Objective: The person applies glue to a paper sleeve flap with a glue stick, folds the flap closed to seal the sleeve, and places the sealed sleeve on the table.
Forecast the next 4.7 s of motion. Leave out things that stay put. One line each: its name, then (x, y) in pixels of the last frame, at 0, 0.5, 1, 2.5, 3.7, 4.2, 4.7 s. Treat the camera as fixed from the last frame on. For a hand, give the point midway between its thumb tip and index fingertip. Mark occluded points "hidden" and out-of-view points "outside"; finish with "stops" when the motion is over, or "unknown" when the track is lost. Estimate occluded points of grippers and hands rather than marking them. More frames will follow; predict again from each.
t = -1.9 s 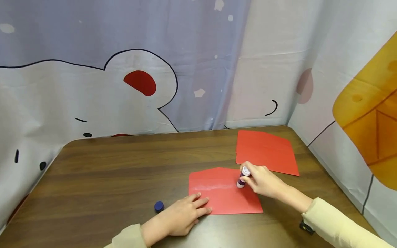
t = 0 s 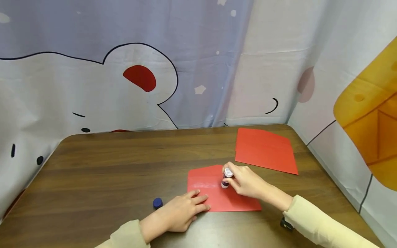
blue and white glue stick: (226, 178) (220, 176) (252, 178) (192, 178) (221, 156) (234, 156) (242, 161)
left hand: (204, 210) (204, 210) (205, 212) (205, 214) (203, 207) (205, 199) (209, 175)
right hand: (222, 175) (216, 172) (248, 175) (188, 173) (223, 155) (235, 154) (243, 160)

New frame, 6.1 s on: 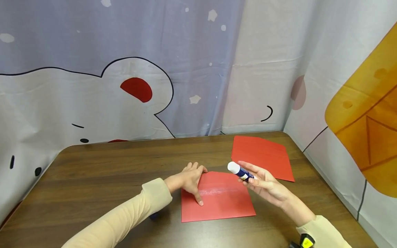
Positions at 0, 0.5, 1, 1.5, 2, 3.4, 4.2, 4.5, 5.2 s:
left hand: (205, 186) (206, 186) (206, 187) (206, 189) (207, 193) (210, 199) (218, 196) (217, 197) (225, 197)

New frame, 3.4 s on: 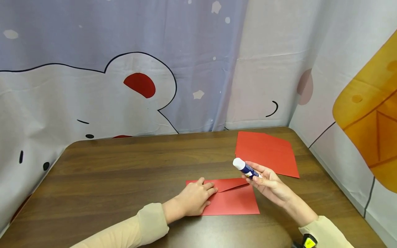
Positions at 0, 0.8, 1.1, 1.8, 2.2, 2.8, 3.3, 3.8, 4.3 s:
left hand: (213, 195) (221, 192) (221, 193) (228, 193) (232, 190) (235, 192) (237, 189) (240, 188) (241, 189)

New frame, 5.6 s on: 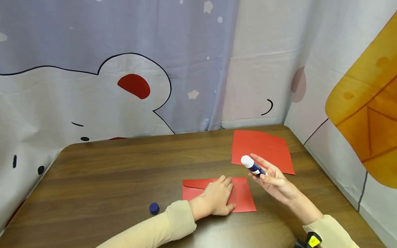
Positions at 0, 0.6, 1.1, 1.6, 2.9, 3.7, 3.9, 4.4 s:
left hand: (234, 193) (229, 191) (227, 192) (216, 189) (207, 190) (214, 190) stops

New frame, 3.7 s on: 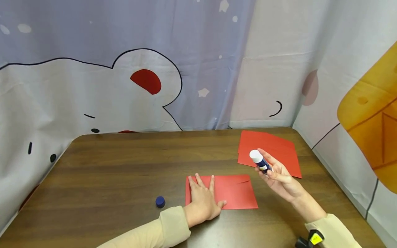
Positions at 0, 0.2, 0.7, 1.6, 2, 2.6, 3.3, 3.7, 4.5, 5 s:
left hand: (220, 188) (219, 188) (221, 189) (231, 191) (230, 190) (234, 191) (234, 191) (235, 192) (212, 193) (207, 193)

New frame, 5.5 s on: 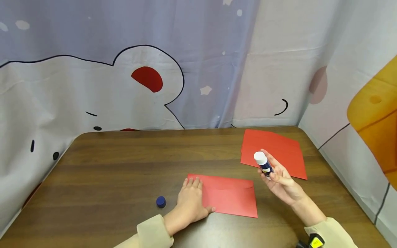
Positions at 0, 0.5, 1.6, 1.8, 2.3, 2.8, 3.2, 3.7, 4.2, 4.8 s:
blue and white glue stick: (264, 165) (264, 165) (267, 164) (269, 164) (270, 164) (268, 164) (265, 163) (265, 164) (269, 164) (274, 164)
red paper envelope: (221, 195) (221, 195) (220, 193) (220, 192) (215, 188) (205, 179) (190, 170) (169, 166) (160, 167) (143, 171)
left hand: (208, 193) (207, 193) (213, 191) (216, 194) (215, 193) (206, 184) (190, 174) (169, 170) (158, 170) (142, 175)
right hand: (264, 161) (263, 161) (268, 160) (269, 161) (269, 161) (268, 160) (266, 160) (265, 160) (268, 160) (272, 160)

